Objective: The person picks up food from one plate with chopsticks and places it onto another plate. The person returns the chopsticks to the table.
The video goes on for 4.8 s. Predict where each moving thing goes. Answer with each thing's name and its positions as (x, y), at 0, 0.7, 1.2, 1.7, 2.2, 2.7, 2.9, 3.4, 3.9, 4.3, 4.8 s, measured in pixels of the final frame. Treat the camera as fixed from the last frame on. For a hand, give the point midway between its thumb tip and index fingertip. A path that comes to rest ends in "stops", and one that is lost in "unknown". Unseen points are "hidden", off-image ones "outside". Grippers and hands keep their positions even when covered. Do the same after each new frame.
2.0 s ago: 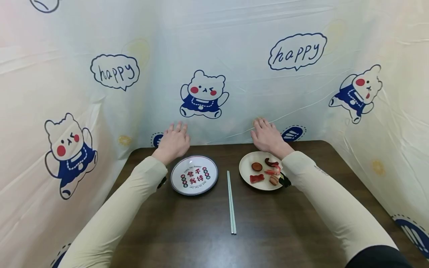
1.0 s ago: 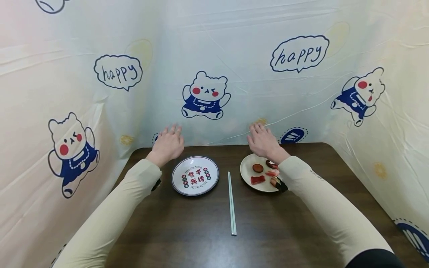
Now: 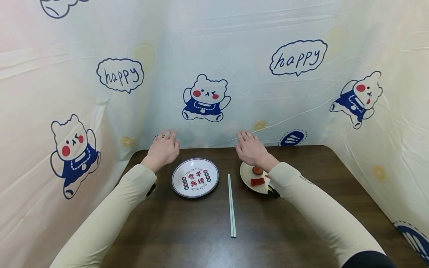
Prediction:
left hand: (169, 135) (166, 140) (164, 145) (163, 150) (162, 155) (161, 160) (161, 161) (162, 163) (166, 166) (166, 168) (167, 172)

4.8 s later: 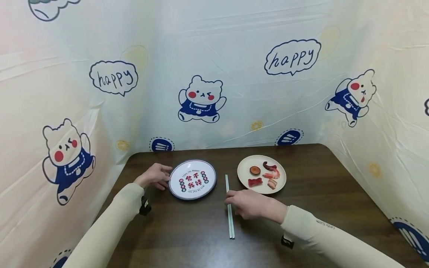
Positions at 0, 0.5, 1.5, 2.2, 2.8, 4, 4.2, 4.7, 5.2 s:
right hand: (225, 209) (225, 214) (225, 218) (225, 219) (224, 218) (221, 220) (220, 220) (218, 222) (214, 224)

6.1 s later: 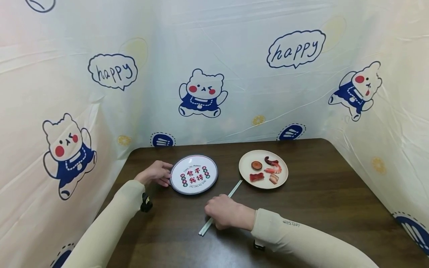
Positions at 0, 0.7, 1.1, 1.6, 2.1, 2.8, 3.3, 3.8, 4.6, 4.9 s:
right hand: (208, 220) (206, 218) (202, 220) (202, 221) (201, 221) (202, 223) (203, 223) (203, 224) (202, 221) (200, 217)

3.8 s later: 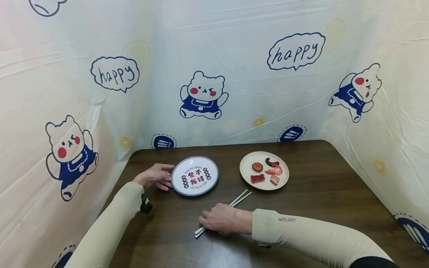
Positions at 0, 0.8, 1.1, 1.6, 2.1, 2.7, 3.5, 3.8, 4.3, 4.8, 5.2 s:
pair of pale green chopsticks: (224, 213) (223, 211) (222, 209) (219, 204) (220, 188) (228, 184) (232, 187) (233, 187) (239, 186) stops
right hand: (204, 225) (203, 222) (202, 218) (199, 209) (205, 189) (218, 174) (218, 183) (218, 180) (224, 179) (224, 180) (222, 183)

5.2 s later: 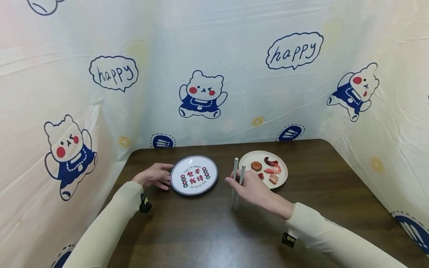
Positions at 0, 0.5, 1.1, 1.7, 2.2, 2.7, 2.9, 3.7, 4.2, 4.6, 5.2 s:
pair of pale green chopsticks: (237, 185) (238, 186) (237, 184) (234, 174) (237, 167) (241, 159) (243, 155) (256, 147) (262, 144) (267, 140) (273, 138)
right hand: (221, 182) (224, 182) (222, 180) (220, 170) (223, 161) (229, 152) (232, 149) (248, 139) (255, 135) (261, 132) (268, 130)

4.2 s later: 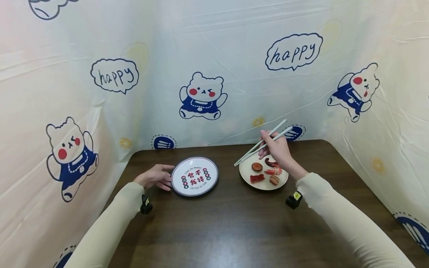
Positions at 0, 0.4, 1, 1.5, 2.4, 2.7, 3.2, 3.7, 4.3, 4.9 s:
pair of pale green chopsticks: (262, 144) (267, 141) (273, 139) (278, 141) (280, 150) (280, 153) (280, 156) (279, 157) (278, 157) (280, 153)
right hand: (255, 136) (260, 133) (268, 131) (274, 131) (274, 141) (275, 145) (274, 148) (272, 148) (271, 149) (274, 145)

